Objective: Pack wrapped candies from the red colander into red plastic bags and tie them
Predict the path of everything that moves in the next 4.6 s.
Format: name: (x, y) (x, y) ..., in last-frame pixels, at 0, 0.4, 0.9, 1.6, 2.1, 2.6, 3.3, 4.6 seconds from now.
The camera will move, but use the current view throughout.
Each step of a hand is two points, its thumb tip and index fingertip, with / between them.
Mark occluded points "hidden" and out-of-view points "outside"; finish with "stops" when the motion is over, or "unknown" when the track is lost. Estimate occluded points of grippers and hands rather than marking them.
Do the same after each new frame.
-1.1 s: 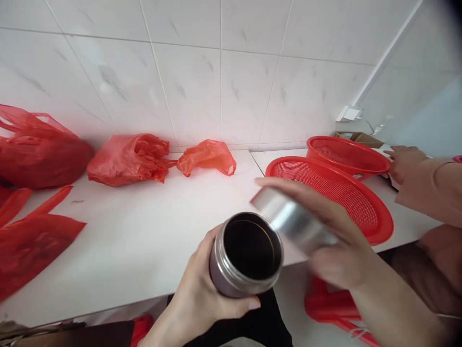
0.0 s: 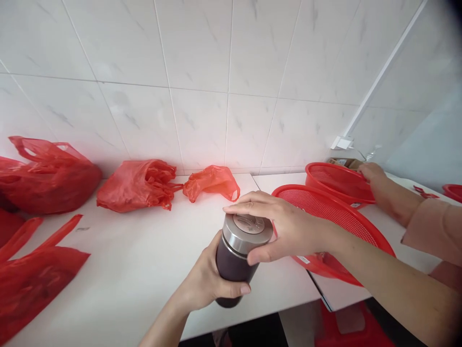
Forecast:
dark purple thermos body: (234, 270) (243, 285) (230, 237) (227, 235) (225, 216) (250, 166) (244, 167) (241, 163)
silver thermos lid: (247, 229) (248, 232) (235, 194) (229, 191) (226, 184) (252, 147) (245, 150) (244, 151)
bundle of red plastic bags: (139, 186) (139, 186) (139, 186) (139, 186) (139, 186) (139, 186) (139, 186) (160, 187)
left hand: (253, 289)/(244, 229) (221, 322)/(271, 269) (244, 241)/(239, 206) (238, 235)/(234, 208) (237, 216)/(221, 193) (223, 228)/(224, 216) (182, 193)/(168, 182) (66, 188)/(50, 183)
right hand: (247, 260)/(223, 210) (278, 276)/(223, 237) (232, 225)/(222, 176) (222, 207)/(220, 185) (224, 209)/(231, 164) (248, 158)/(262, 139) (240, 153)/(255, 138) (177, 196)/(180, 191)

